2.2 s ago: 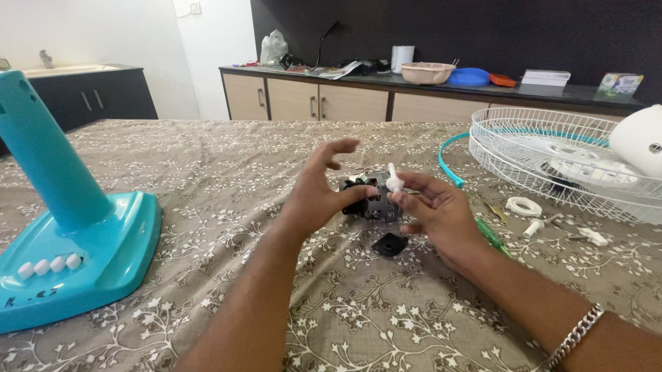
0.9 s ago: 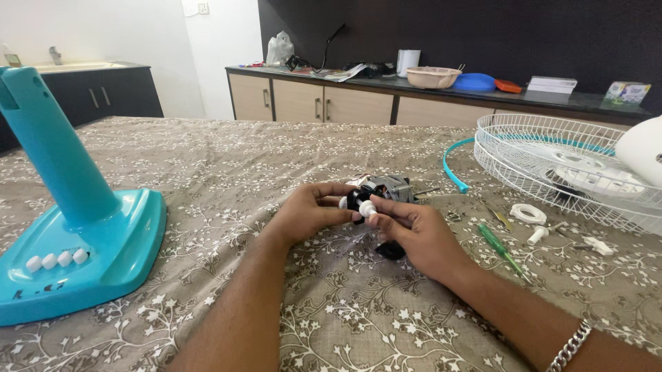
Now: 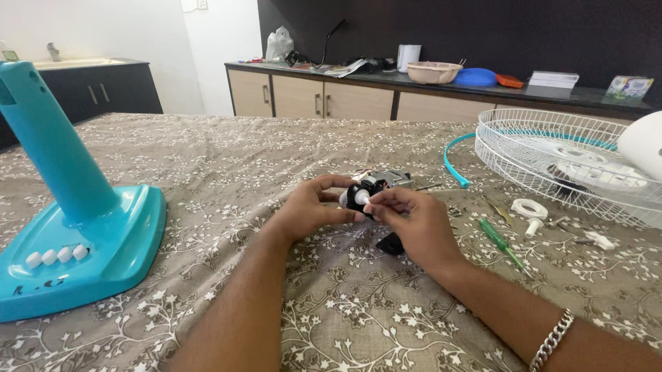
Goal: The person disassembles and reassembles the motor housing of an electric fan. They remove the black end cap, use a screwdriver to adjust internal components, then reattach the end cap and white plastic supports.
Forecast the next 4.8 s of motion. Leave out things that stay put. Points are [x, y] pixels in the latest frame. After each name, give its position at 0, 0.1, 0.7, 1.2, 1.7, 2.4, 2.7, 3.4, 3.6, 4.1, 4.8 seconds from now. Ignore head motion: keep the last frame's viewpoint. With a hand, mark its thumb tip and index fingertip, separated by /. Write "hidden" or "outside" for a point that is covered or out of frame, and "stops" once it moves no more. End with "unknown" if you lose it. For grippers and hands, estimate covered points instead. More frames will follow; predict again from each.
white plastic gear with stem: [362, 197] [360, 195] [358, 194] [357, 193] [360, 196] [362, 192] [365, 191] [357, 185] [355, 183] [347, 187] [346, 187]
left hand: [357, 220]/[353, 184] [358, 218]/[352, 185] [356, 198]/[351, 181] [351, 198]/[353, 179] [365, 214]/[365, 181] [370, 208]/[363, 179] [377, 205]/[360, 178] [368, 190]/[346, 178] [364, 192]/[343, 182] [361, 192]/[340, 179] [359, 190]/[343, 180]
right hand: [373, 210]/[372, 202] [374, 207]/[368, 198] [361, 208]/[366, 193] [370, 203]/[368, 194] [368, 204]/[372, 200] [371, 196]/[384, 202] [453, 180]/[452, 187] [544, 210]/[546, 203] [538, 217]/[535, 208] [572, 222]/[571, 217] [602, 232]/[600, 220]

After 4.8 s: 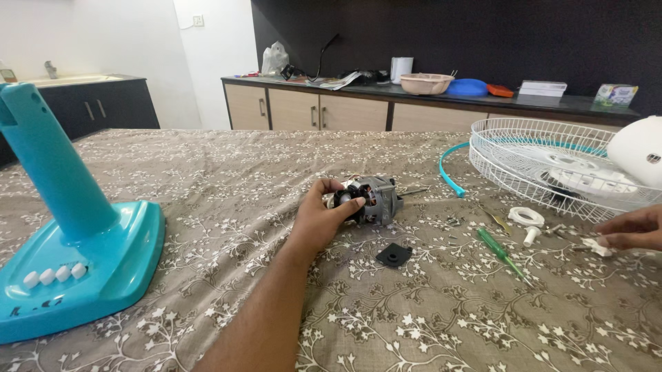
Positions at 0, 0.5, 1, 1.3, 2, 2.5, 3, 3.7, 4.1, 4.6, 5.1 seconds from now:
grey metal fan motor: [371, 200] [370, 202] [370, 202] [371, 202] [371, 202] [362, 209] [358, 207] [367, 203] [364, 202] [363, 198] [368, 204]
black plastic end cap: [393, 255] [393, 255] [393, 255] [393, 255] [393, 258] [368, 192] [347, 196] [349, 207] stops
white plastic crank with metal pin: [597, 247] [569, 250] stops
left hand: [358, 202]/[342, 193] [360, 201]/[342, 192] [362, 216]/[336, 190] [368, 223]/[341, 187] [358, 223]/[344, 192] [340, 187]/[323, 180] [350, 208]/[342, 200] [348, 217]/[342, 195] [351, 219]/[348, 197] [347, 216]/[347, 188] [349, 215]/[351, 191]
right hand: [598, 239]/[597, 227] [573, 234]/[557, 220] [509, 223]/[510, 216] [522, 211]/[522, 202] [407, 261]/[377, 244] [365, 206]/[376, 192] [352, 215]/[356, 195] [364, 211]/[364, 195] [362, 214]/[363, 195] [362, 221]/[361, 212] [384, 184]/[388, 180]

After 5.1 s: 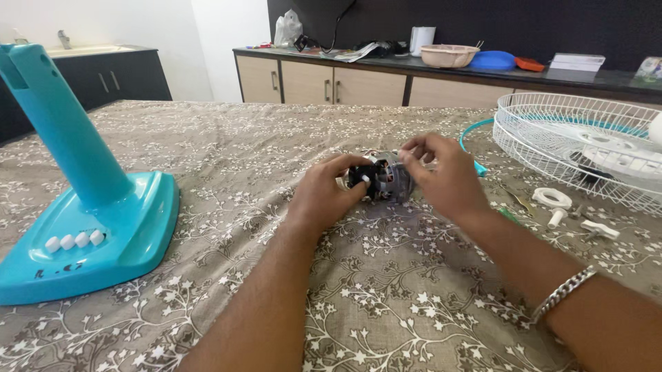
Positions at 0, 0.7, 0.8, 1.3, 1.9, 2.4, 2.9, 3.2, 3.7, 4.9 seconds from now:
green screwdriver: [508, 215] [508, 215] [508, 215] [508, 215] [508, 215] [508, 215] [508, 215] [508, 215] [508, 215] [523, 228]
small metal screw: hidden [469, 221] [469, 220] [420, 159] [373, 172] [374, 174] [374, 171] [375, 170] hidden hidden
right hand: [402, 157]/[406, 153] [467, 219]/[463, 211] [468, 217]/[467, 210] [425, 161]/[423, 161] [376, 175]/[379, 169] [375, 179]/[380, 172] [383, 173]/[379, 171] [379, 172]/[378, 170] [381, 168]/[395, 166] [504, 225]/[511, 224]

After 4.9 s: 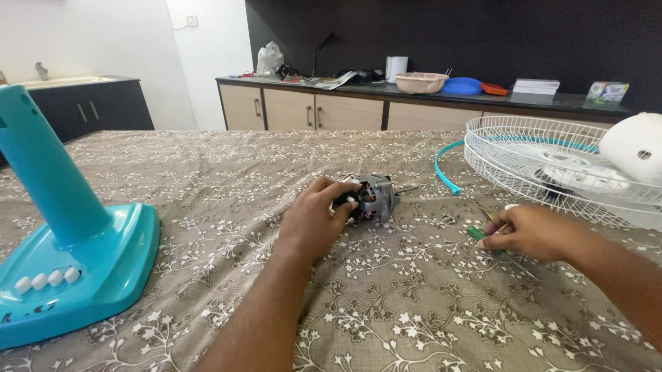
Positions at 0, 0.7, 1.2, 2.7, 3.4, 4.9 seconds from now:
green screwdriver: [494, 247] [397, 175] [391, 203] [386, 203] [365, 201] [374, 207]
left hand: [356, 207]/[357, 191] [354, 210]/[346, 177] [354, 211]/[350, 187] stops
right hand: [481, 243]/[488, 241] [390, 178]/[388, 171] [382, 203]/[383, 195] [376, 203]/[387, 177] [374, 204]/[367, 187] [374, 210]/[388, 203]

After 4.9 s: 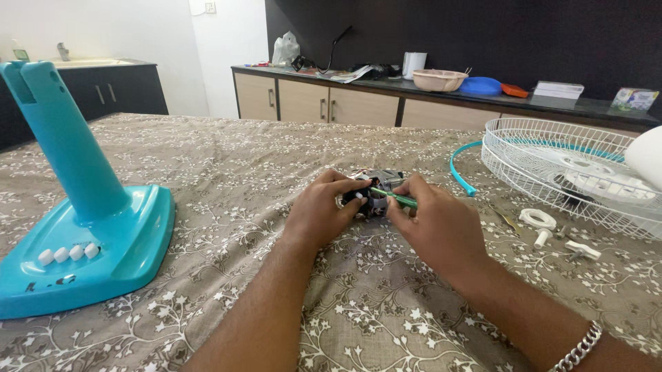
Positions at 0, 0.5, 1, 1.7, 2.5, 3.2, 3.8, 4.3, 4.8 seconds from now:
green screwdriver: [396, 197] [393, 194] [396, 200] [395, 204] [386, 193] [380, 192] [380, 196] [398, 196] [378, 192]
right hand: [389, 203]/[403, 197] [399, 188]/[413, 201] [392, 204]/[408, 210] [390, 206]/[404, 211] [395, 197]/[404, 200] [387, 196]/[389, 211] [387, 199]/[387, 214] [392, 189]/[389, 200] [382, 197]/[395, 194]

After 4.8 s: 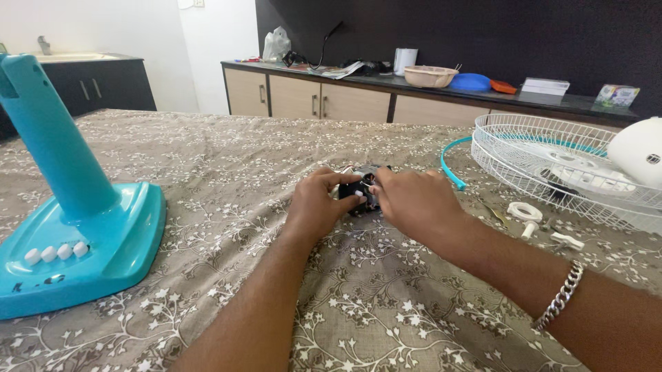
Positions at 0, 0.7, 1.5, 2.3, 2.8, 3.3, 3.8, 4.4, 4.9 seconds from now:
green screwdriver: [371, 188] [403, 196] [460, 222] [463, 222] [477, 229] [462, 217] [438, 199] [370, 195] [370, 205]
left hand: [362, 201]/[355, 178] [360, 199]/[356, 175] [362, 216]/[344, 173] [354, 225]/[356, 164] [360, 219]/[346, 163] [357, 221]/[353, 164] [358, 218]/[362, 171] [353, 218]/[359, 173] [343, 216]/[350, 173]
right hand: [376, 192]/[389, 190] [385, 175]/[389, 191] [442, 242]/[443, 235] [456, 232]/[456, 225] [462, 243]/[460, 241] [459, 227]/[451, 223] [427, 210]/[424, 213] [357, 205]/[353, 201] [357, 210]/[355, 207]

